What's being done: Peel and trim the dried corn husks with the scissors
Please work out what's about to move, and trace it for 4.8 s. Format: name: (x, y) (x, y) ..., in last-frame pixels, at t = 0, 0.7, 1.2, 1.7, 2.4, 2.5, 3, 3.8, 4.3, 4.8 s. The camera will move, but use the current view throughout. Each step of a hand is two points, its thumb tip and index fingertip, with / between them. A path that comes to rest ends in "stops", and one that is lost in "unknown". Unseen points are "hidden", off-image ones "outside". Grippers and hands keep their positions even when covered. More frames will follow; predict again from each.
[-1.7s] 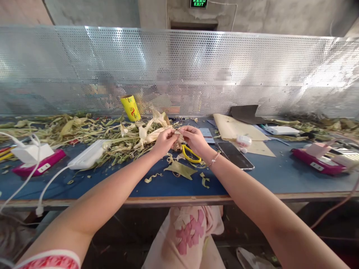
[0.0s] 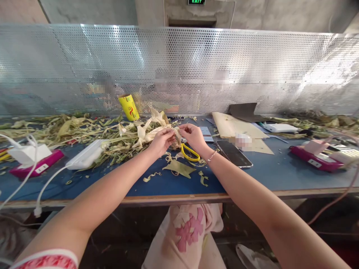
left hand: (176, 132)/(173, 133) (178, 135)/(176, 134) (179, 136)/(176, 136) (180, 133)/(177, 136) (180, 133)/(176, 135) (180, 133)/(175, 135) (180, 135)/(176, 130) (180, 142)/(179, 135) (180, 134)/(179, 134) (180, 129)/(177, 133)

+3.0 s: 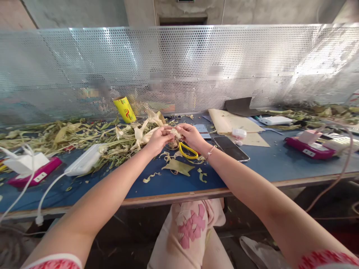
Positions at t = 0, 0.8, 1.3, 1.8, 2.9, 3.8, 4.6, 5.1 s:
left hand: (177, 135)/(172, 130) (177, 141)/(176, 135) (177, 133)/(175, 134) (176, 129)/(174, 133) (173, 128)/(167, 131) (169, 125)/(163, 129) (174, 129)/(169, 132) (171, 127)/(167, 135)
right hand: (176, 128)/(175, 130) (176, 129)/(176, 131) (175, 130)/(174, 132) (176, 125)/(177, 129) (175, 126)/(178, 129) (174, 126)/(179, 129) (175, 127)/(181, 135) (172, 130)/(178, 136)

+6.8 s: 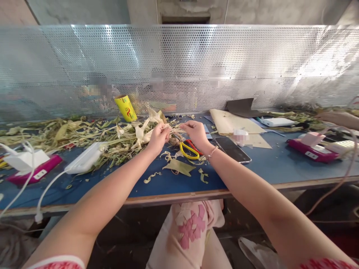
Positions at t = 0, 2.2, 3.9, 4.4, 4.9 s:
left hand: (172, 126)/(166, 130) (172, 128)/(171, 134) (169, 123)/(167, 130) (172, 126)/(171, 133) (179, 134)/(176, 134)
right hand: (179, 126)/(182, 131) (173, 133)/(175, 138) (177, 130)/(179, 135) (176, 128)/(178, 133) (178, 130)/(180, 135)

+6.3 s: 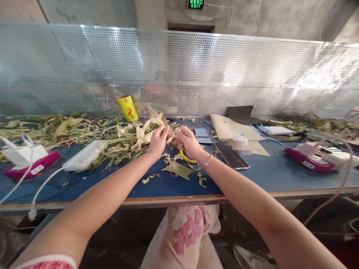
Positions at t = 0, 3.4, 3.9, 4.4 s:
thin pale corn husk strip: (172, 134) (178, 136) stops

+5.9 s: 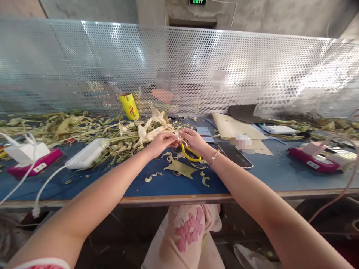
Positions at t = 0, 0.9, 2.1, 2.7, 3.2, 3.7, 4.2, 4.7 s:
left hand: (179, 137)/(179, 141) (178, 135)/(172, 139) (177, 137)/(173, 139) (176, 139)/(173, 140) (179, 141)/(174, 142) (177, 137)/(175, 140) (173, 131)/(170, 134) (171, 133)/(168, 128)
right hand: (177, 132)/(181, 136) (178, 140)/(176, 136) (177, 136)/(178, 136) (180, 131)/(181, 129) (174, 137)/(177, 135) (176, 135)/(177, 136) (180, 132)/(181, 130) (179, 133)/(179, 132)

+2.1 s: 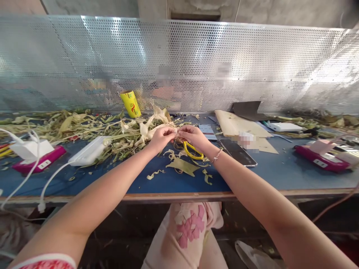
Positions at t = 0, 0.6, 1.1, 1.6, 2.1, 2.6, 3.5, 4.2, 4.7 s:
thin pale corn husk strip: (177, 132) (178, 131) (177, 133) (177, 132) (176, 129) (175, 128) (162, 124) (168, 136) (168, 135)
broad green corn husk piece: (183, 166) (183, 166) (183, 166) (183, 166) (183, 166) (183, 166) (183, 166) (184, 165) (180, 154)
left hand: (179, 135)/(174, 137) (178, 137)/(174, 138) (180, 139)/(176, 140) (179, 134)/(177, 138) (174, 128)/(172, 132) (173, 130)/(169, 125) (159, 123)/(157, 121) (166, 139)/(170, 135) (168, 138)/(173, 135)
right hand: (178, 133)/(180, 134) (182, 128)/(183, 126) (176, 135)/(178, 132) (178, 132)/(179, 134) (182, 129)/(183, 127) (181, 130)/(181, 130) (181, 136)/(181, 137) (182, 161)/(184, 160) (179, 155)/(175, 145)

